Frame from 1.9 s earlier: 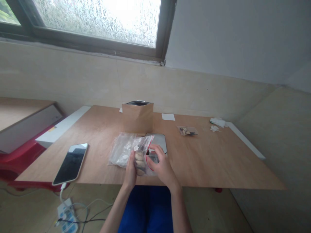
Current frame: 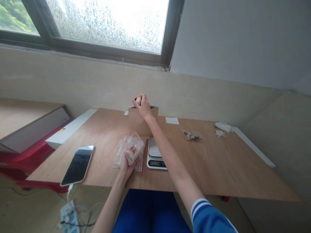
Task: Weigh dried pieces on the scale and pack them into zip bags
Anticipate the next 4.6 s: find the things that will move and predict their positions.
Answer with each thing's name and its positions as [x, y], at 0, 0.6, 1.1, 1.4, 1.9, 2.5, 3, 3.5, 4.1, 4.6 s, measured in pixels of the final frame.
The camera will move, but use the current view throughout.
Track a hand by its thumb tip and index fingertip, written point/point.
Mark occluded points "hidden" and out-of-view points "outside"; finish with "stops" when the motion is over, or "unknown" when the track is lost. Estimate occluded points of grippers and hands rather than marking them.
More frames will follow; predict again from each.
clear zip bag with red seal: [134, 147] [134, 147] [134, 147] [134, 147] [135, 154] [135, 156] [135, 152] [135, 144] [133, 142] [134, 140]
small bunch of pale dried slices: [130, 155] [130, 156] [130, 156] [130, 155] [132, 157] [134, 158] [137, 152] [139, 146] stops
left hand: [130, 151]/[133, 146] [130, 151]/[133, 146] [130, 151]/[133, 145] [131, 150]/[133, 145] [131, 148]/[135, 148] [133, 151]/[132, 150] [129, 148]/[135, 145] [136, 151]/[137, 148] [134, 149]/[136, 148] [137, 152]/[137, 152]
right hand: [133, 100]/[138, 97] [136, 102]/[137, 97] [142, 109]/[140, 109] [141, 130]/[134, 134] [133, 164]/[135, 159] [133, 168]/[135, 164] [138, 156]/[134, 155] [138, 149]/[135, 146] [141, 143]/[135, 143] [140, 142]/[138, 142]

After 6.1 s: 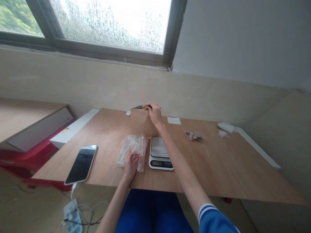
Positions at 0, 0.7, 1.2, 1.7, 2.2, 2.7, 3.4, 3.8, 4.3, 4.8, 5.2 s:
clear zip bag with red seal: [135, 146] [143, 148] [149, 143] [139, 151] [135, 152] stops
clear zip bag with red seal: [194, 136] [194, 136] [194, 136] [194, 136] [194, 136] [194, 136] [170, 165] [161, 161] [152, 156] [151, 155] [164, 157]
bunch of tan dried slices: [191, 136] [191, 136] [191, 136] [191, 136] [191, 136] [193, 136] [173, 156] [161, 153] [163, 153] [165, 153] [167, 153]
left hand: [135, 151]/[133, 153] [140, 154]/[140, 155] [136, 154]/[136, 158] [127, 156]/[126, 156] [119, 158]/[118, 155] [140, 157]/[141, 148] [163, 160]/[163, 171] [160, 158]/[156, 167] [153, 155]/[152, 164] [154, 160]/[149, 169] [150, 161]/[145, 173]
right hand: [148, 105]/[144, 107] [151, 138]/[148, 140] [156, 142]/[155, 141] [141, 153]/[142, 150] [175, 137]/[175, 134] [190, 140]/[192, 134] [180, 149]/[171, 150] [168, 151]/[169, 147] [153, 159]/[152, 163] [157, 160]/[156, 165] [177, 154]/[178, 158]

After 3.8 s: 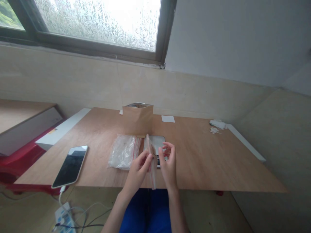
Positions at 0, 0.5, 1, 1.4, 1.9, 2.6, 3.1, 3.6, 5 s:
clear zip bag with red seal: [151, 159] [142, 154] [141, 153] [155, 155] [148, 158] [144, 161] [141, 161] [129, 148] [130, 151]
bunch of tan dried slices: [152, 151] [154, 151] [156, 151] [158, 151] [146, 157] [147, 160] [144, 158] [147, 118] [141, 106]
dark dried slices: hidden hidden hidden [156, 158] [148, 165] [139, 166] [136, 166] [128, 156] [129, 154]
left hand: [152, 156]/[148, 165] [145, 153]/[144, 163] [146, 158]/[141, 167] [142, 160]/[137, 172] [140, 154]/[147, 153] [139, 152]/[142, 156] [133, 151]/[137, 153] [128, 148]/[129, 145] [127, 149]/[130, 146]
right hand: [160, 148]/[162, 144] [145, 157]/[144, 161] [149, 158]/[148, 163] [169, 151]/[170, 155] [167, 150]/[164, 155] [145, 161]/[144, 152] [145, 156]/[143, 152] [149, 116]/[150, 111] [140, 104]/[139, 106]

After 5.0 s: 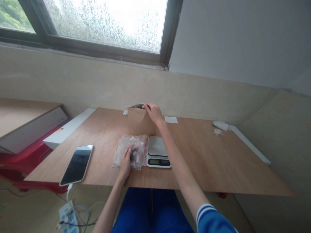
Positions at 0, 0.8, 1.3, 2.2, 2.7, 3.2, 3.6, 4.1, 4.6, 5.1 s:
dark dried slices: [133, 154] [132, 155] [137, 156] [147, 104] stops
left hand: [131, 149]/[134, 146] [126, 148]/[130, 145] [128, 148]/[130, 144] [126, 148]/[130, 147] [127, 148]/[131, 147] [126, 149]/[130, 147] [126, 149]/[130, 147] [127, 148]/[131, 148] [130, 147]/[133, 148] [141, 150]/[143, 142]
right hand: [144, 105]/[143, 106] [140, 146]/[139, 144] [139, 151]/[140, 153] [150, 104]/[147, 101] [152, 101]/[149, 100] [151, 103]/[149, 105] [153, 104]/[150, 102] [148, 128]/[148, 126] [161, 140]/[158, 141] [169, 166]/[162, 162]

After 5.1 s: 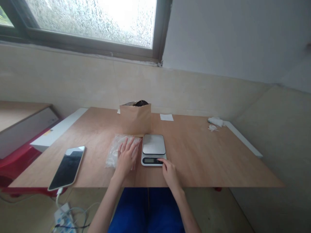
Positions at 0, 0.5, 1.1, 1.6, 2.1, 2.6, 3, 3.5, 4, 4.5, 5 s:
clear zip bag with red seal: [126, 150] [131, 155] stops
dark dried slices: [141, 103] [141, 103] [141, 103] [141, 103] [141, 103] [144, 103] [144, 102] [157, 113] [156, 140] stops
left hand: [136, 149]/[139, 141] [132, 151]/[132, 142] [131, 151]/[132, 142] [130, 146]/[132, 144] [139, 102]/[140, 97] [142, 103]/[141, 103] [142, 103]/[141, 100] [156, 115]/[156, 112] [155, 138]/[155, 137] [139, 99]/[137, 97] [139, 105]/[137, 107]
right hand: [165, 164]/[158, 160] [163, 166]/[157, 161] [184, 149]/[182, 143] [184, 147]/[182, 145] [184, 144]/[182, 142] stops

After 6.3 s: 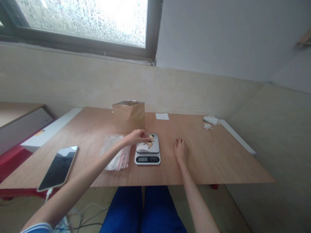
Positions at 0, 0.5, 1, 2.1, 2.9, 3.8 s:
bunch of tan dried slices: [149, 141] [143, 146] stops
left hand: [150, 138]/[146, 139] [144, 138]/[141, 139] [131, 100]/[130, 103] [140, 108]/[136, 110] [137, 108]/[136, 109] [144, 117]/[146, 109]

